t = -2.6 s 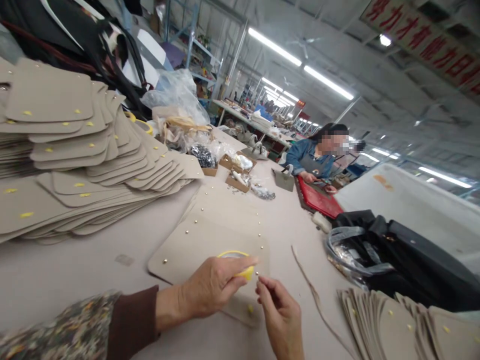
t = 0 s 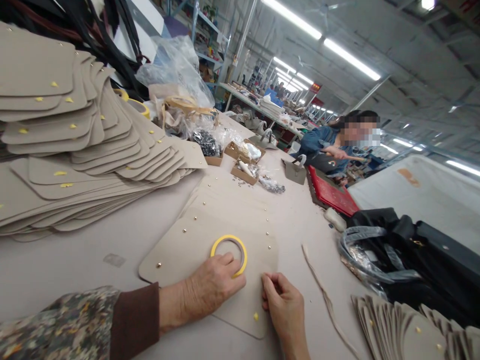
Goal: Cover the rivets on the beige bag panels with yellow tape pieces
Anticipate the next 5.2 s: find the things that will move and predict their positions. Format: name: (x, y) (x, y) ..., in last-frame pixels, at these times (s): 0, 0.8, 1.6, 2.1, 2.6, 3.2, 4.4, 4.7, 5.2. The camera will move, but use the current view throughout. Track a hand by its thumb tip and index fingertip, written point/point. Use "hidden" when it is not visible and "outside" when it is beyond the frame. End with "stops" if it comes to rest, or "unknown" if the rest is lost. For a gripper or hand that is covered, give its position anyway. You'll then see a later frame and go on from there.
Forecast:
yellow tape roll: (229, 256) (228, 256) (233, 262) (235, 265) (253, 251) (240, 248) (237, 250) (249, 256) (247, 255)
small yellow tape piece: (263, 277) (263, 280) (263, 319) stops
small yellow tape piece: hidden hidden hidden hidden hidden (272, 277) (266, 283) (264, 293) (264, 293)
left hand: (237, 285)/(233, 286) (237, 283)/(233, 285) (242, 280)/(257, 271) (247, 288)/(262, 283) (262, 279)/(266, 291) (247, 271)/(245, 273) (242, 266)/(248, 275) (257, 273)/(269, 269) (257, 275)/(259, 280)
right hand: (263, 274)/(261, 284) (264, 279)/(261, 284) (262, 291)/(257, 281) (263, 294)/(249, 295) unknown

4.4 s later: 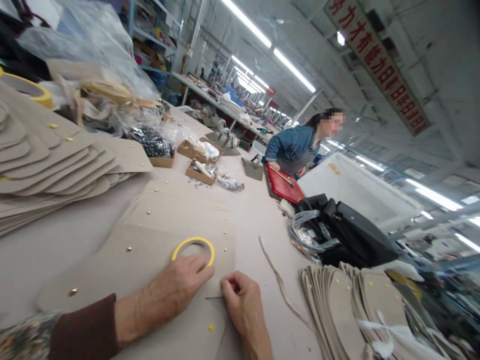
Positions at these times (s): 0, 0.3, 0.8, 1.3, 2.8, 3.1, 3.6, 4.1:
yellow tape roll: (193, 257) (203, 261) (201, 261) (204, 254) (188, 258) (191, 259) (188, 245) (187, 242)
small yellow tape piece: (223, 283) (202, 345) stops
small yellow tape piece: hidden hidden hidden (225, 261) (222, 254) (212, 320) stops
left hand: (198, 273)/(205, 280) (211, 277)/(224, 269) (211, 279)/(215, 283) (208, 271)/(208, 279) (194, 278)/(204, 279) (201, 274)/(205, 279) (198, 259)/(198, 264) (199, 255)/(200, 259)
right hand: (227, 280)/(223, 290) (230, 280)/(226, 274) (226, 281)/(216, 282) (226, 259)/(228, 270) (226, 251)/(224, 251) (231, 252)/(235, 245) (222, 275)/(226, 259) (222, 274)/(227, 259)

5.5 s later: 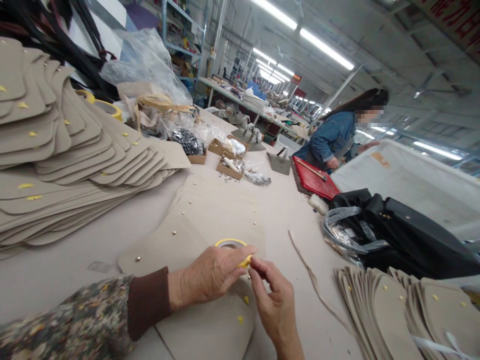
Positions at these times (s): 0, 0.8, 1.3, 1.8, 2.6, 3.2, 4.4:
yellow tape roll: (233, 253) (231, 251) (230, 243) (224, 245) (222, 249) (229, 250) (225, 241)
small yellow tape piece: hidden hidden (262, 268) (249, 276) (248, 278) hidden (246, 284)
left hand: (243, 270)/(255, 253) (242, 269)/(240, 278) (240, 266)/(237, 272) (234, 266)/(233, 269) (231, 267)/(232, 270) (240, 269)/(252, 256) (235, 260)/(234, 263)
right hand: (255, 272)/(249, 263) (254, 276)/(248, 279) (258, 268)/(258, 277) (247, 274)/(251, 287) (250, 278)/(248, 283) (253, 270)/(248, 263) (252, 250)/(252, 258)

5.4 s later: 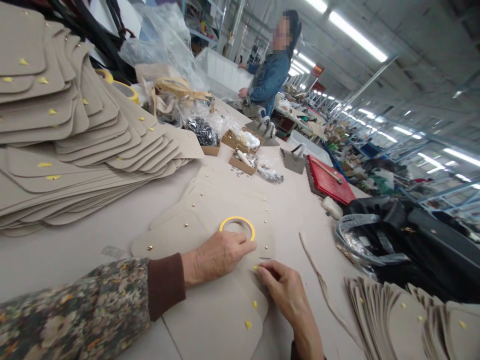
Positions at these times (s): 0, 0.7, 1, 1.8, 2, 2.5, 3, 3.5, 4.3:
yellow tape roll: (237, 233) (238, 235) (240, 237) (238, 228) (237, 227) (234, 229) (232, 224) (226, 209) (244, 235)
small yellow tape piece: (256, 268) hidden hidden (248, 331) stops
small yellow tape piece: hidden hidden hidden (266, 245) (265, 244) (263, 242) (262, 262) (250, 287) (250, 287)
left hand: (243, 251)/(248, 253) (249, 255)/(252, 261) (249, 254)/(251, 258) (246, 247)/(245, 249) (244, 246)/(245, 248) (242, 248)/(243, 250) (238, 244)/(241, 247) (235, 221)/(238, 225) (252, 247)/(259, 245)
right hand: (261, 266)/(258, 267) (262, 258)/(254, 260) (263, 254)/(257, 257) (264, 242)/(264, 249) (267, 243)/(270, 245) (267, 245)/(263, 251) (267, 263)/(263, 269) (273, 254)/(270, 257) (281, 252)/(275, 250)

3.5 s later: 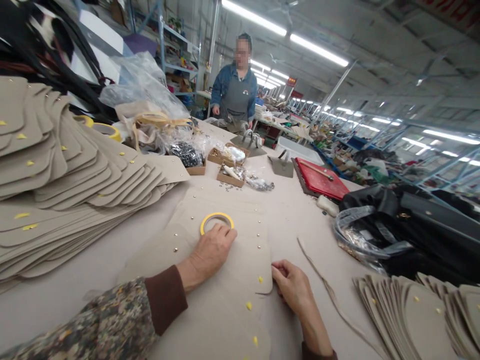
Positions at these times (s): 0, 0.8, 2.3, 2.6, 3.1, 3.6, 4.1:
yellow tape roll: (217, 227) (236, 252) (232, 256) (230, 252) (229, 256) (229, 258) (237, 261)
small yellow tape piece: hidden hidden (266, 278) (261, 282) (262, 286) (258, 293) hidden
left hand: (227, 238)/(231, 241) (245, 263)/(253, 259) (245, 274)/(242, 281) (241, 274)/(240, 276) (240, 275)/(240, 279) (240, 274)/(241, 280) (250, 279)/(258, 264)
right hand: (272, 267)/(269, 270) (276, 263)/(272, 261) (265, 273)/(266, 282) (259, 280)/(264, 289) (266, 285)/(268, 293) (258, 292)/(259, 307) (261, 281)/(256, 274)

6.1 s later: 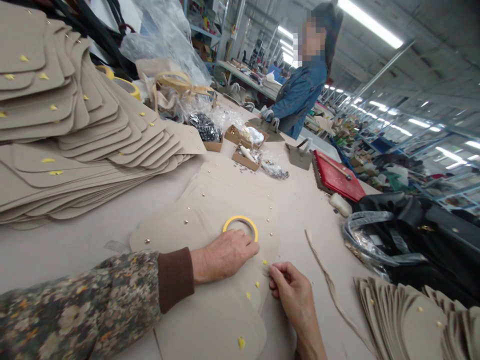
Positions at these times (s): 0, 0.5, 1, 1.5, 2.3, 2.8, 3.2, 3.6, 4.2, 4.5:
yellow tape roll: (240, 233) (244, 231) (248, 239) (243, 235) (244, 229) (241, 229) (240, 235) (246, 229) stops
small yellow tape piece: hidden hidden hidden hidden (267, 248) (268, 249) (265, 247) (257, 267) hidden hidden
left hand: (245, 252)/(247, 257) (249, 248)/(252, 253) (258, 258)/(268, 248) (258, 255)/(254, 255) (252, 251)/(251, 253) (249, 250)/(249, 253) (244, 258)/(247, 259) (252, 247)/(257, 247) (254, 251)/(256, 250) (256, 249)/(255, 251)
right hand: (269, 265)/(268, 270) (263, 264)/(260, 274) (268, 260)/(262, 254) (265, 256)/(260, 258) (268, 245)/(268, 256) (270, 251)/(267, 256) (266, 247)/(262, 253) (270, 250)/(264, 244) (266, 249)/(257, 250) (266, 243)/(262, 252)

